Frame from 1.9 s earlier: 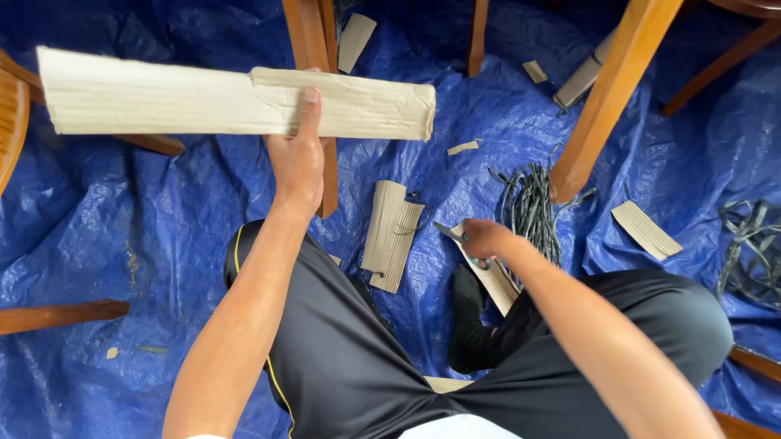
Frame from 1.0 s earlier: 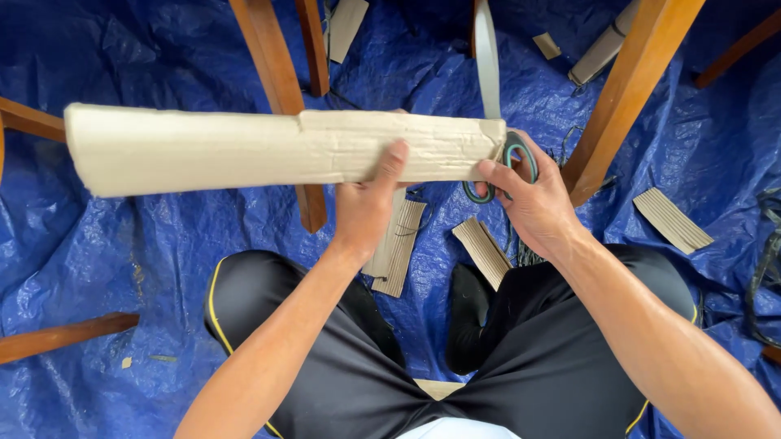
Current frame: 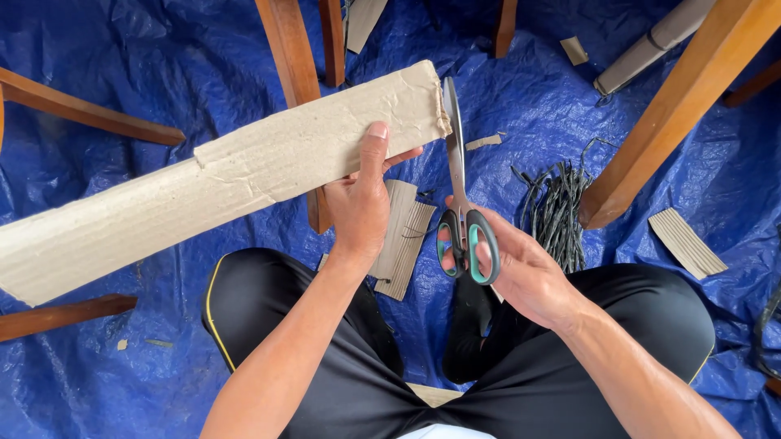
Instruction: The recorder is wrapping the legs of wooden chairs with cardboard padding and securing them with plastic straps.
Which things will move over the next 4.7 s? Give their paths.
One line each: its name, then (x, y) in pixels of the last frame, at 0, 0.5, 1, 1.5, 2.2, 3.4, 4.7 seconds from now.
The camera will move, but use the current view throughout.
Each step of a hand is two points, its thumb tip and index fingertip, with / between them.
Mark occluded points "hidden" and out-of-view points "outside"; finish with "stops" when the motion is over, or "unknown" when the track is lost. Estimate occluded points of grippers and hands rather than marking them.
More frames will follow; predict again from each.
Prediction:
long cardboard strip: (220, 180) (208, 185) (234, 185) (246, 195) (248, 196) (262, 201) (258, 173)
scissors with black and teal handles: (461, 195) (450, 219) (465, 230) (477, 227) (473, 221) (490, 224) (453, 232)
left hand: (379, 132)/(394, 120) (363, 130)/(371, 117) (401, 158)/(412, 157) (413, 171)/(424, 174) (419, 172)/(432, 162) (437, 190)/(452, 188) (426, 187)/(433, 179)
right hand: (491, 246)/(451, 205) (454, 287)/(448, 220) (465, 297)/(445, 227) (463, 285)/(447, 223) (454, 263)/(446, 230) (459, 251)/(461, 225) (440, 243)/(458, 217)

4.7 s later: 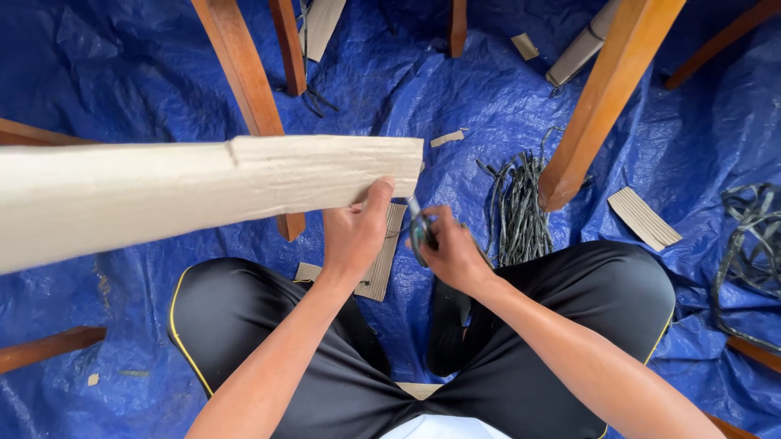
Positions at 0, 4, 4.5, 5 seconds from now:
long cardboard strip: (220, 185) (582, 104) (595, 88) (603, 72)
scissors with black and teal handles: (417, 222) (451, 240) stops
left hand: (391, 183)/(398, 174) (534, 271)/(533, 240) (567, 138)/(575, 84) (619, 41)/(600, 22)
right hand: (414, 237)/(429, 211) (560, 97)/(595, 74) (564, 92)/(595, 87) (568, 99)/(598, 82)

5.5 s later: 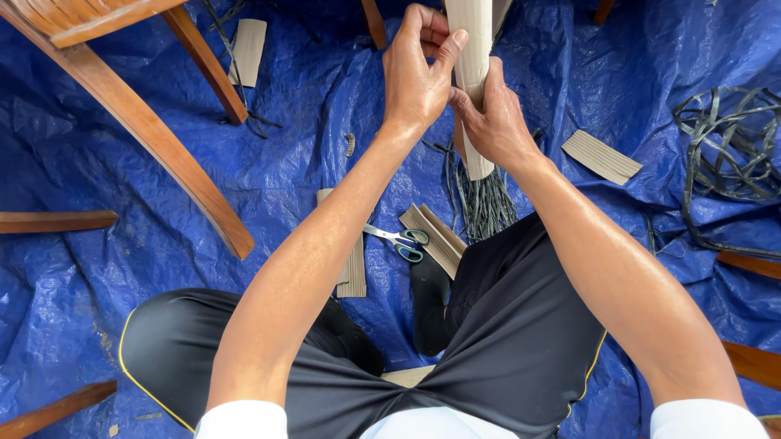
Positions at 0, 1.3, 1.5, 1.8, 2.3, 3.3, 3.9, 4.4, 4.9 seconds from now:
long cardboard strip: (471, 55) (468, 58) (470, 59) (470, 60) (465, 54) (473, 162) (459, 176) (449, 68) (454, 56)
left hand: (467, 32)/(447, 32) (477, 57)/(454, 27) stops
right hand: (450, 90)/(475, 70) (445, 88)/(473, 71) (441, 90)/(475, 63) (449, 77)/(503, 27) (457, 79)/(475, 42) (460, 89)/(459, 68) (436, 103)/(446, 77) (444, 114)/(463, 72) (450, 113)/(468, 76)

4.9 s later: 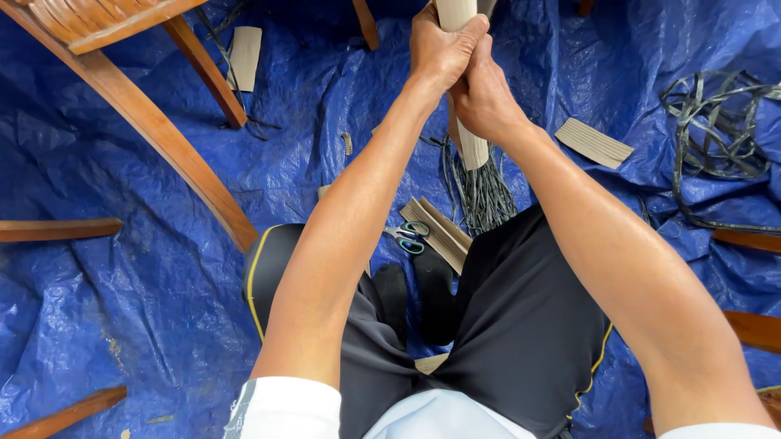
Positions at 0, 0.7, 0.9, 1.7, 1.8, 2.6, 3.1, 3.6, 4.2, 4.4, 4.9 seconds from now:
long cardboard strip: (456, 17) (429, 12) outside (370, 15) (374, 15) (377, 12) (385, 14) (391, 16) (392, 14) (390, 15) (389, 5)
short dark plastic strap: hidden hidden (520, 129) (469, 140) (457, 101) (493, 150) (499, 151) (487, 142) (416, 97) (413, 97) (423, 99)
left hand: (486, 17)/(467, 5) (463, 10)/(451, 13) (439, 28)/(428, 26) (421, 38)/(409, 29) (422, 37)/(410, 29) (429, 37)/(415, 27) (416, 74)/(408, 49) (413, 77)/(398, 73) (412, 102)/(403, 107) (415, 109)/(410, 101) (416, 108)/(414, 104)
right hand: (453, 76)/(471, 36) (496, 111)/(495, 108) (512, 169)/(512, 171) (470, 134)/(472, 134) (464, 110)/(467, 110) (401, 97)/(408, 79) (404, 88)/(415, 81) (409, 88)/(435, 55) (416, 88)/(445, 83) (415, 87)/(434, 84) (435, 94)/(424, 83)

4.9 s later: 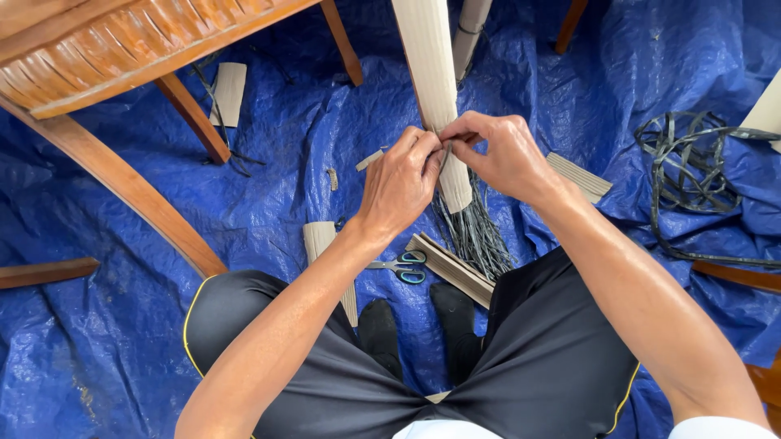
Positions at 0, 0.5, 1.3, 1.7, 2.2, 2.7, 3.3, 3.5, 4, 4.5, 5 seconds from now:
short dark plastic strap: (445, 146) (435, 143) (441, 134) (440, 152) (425, 142) (437, 136) (436, 136) (439, 134) (436, 134) (440, 114) (445, 123)
left hand: (439, 154)/(436, 151) (446, 169)/(438, 171) (428, 119)/(430, 127) (421, 148)/(428, 138) (418, 131)/(424, 156) (401, 140)/(405, 145) (389, 132)/(388, 135) (393, 130)/(391, 132) (415, 141)/(416, 145) (439, 108)/(432, 105) (435, 135)/(439, 121)
right hand: (456, 141)/(446, 132) (447, 151)/(442, 141) (437, 149)/(432, 144) (438, 151)/(431, 147) (433, 151)/(435, 144) (455, 141)/(458, 138) (459, 137)/(453, 137) (457, 135)/(455, 136) (446, 123)/(454, 125) (439, 128)/(442, 122) (443, 134)/(448, 128)

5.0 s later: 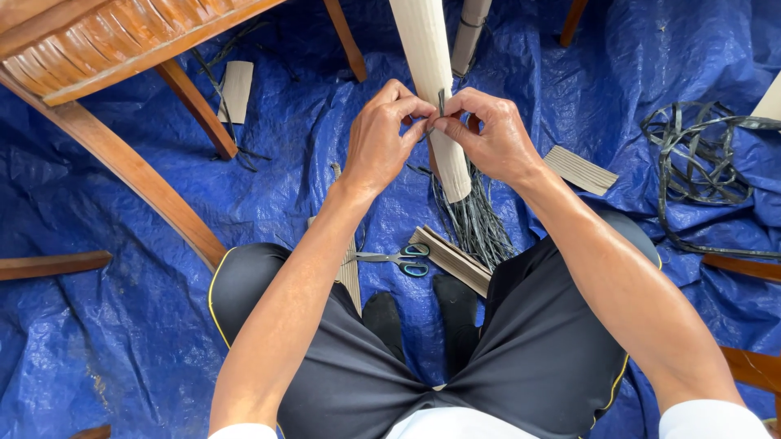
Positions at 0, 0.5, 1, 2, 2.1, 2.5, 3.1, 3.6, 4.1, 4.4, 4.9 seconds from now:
left hand: (430, 125)/(433, 111) (435, 124)/(432, 114) (425, 111)/(432, 98) (441, 121)/(432, 115) (442, 123)/(433, 117) (436, 118)/(431, 106) (431, 121)/(427, 114) (405, 116)/(400, 115) (403, 109)/(398, 106) (408, 116)/(402, 94) (390, 110)/(388, 108)
right hand: (437, 124)/(443, 118) (445, 121)/(445, 111) (439, 118)/(448, 113) (446, 118)/(451, 106) (448, 116)/(451, 105) (449, 117)/(453, 108) (447, 119)/(452, 112) (460, 118)/(464, 117) (472, 116)/(477, 115) stops

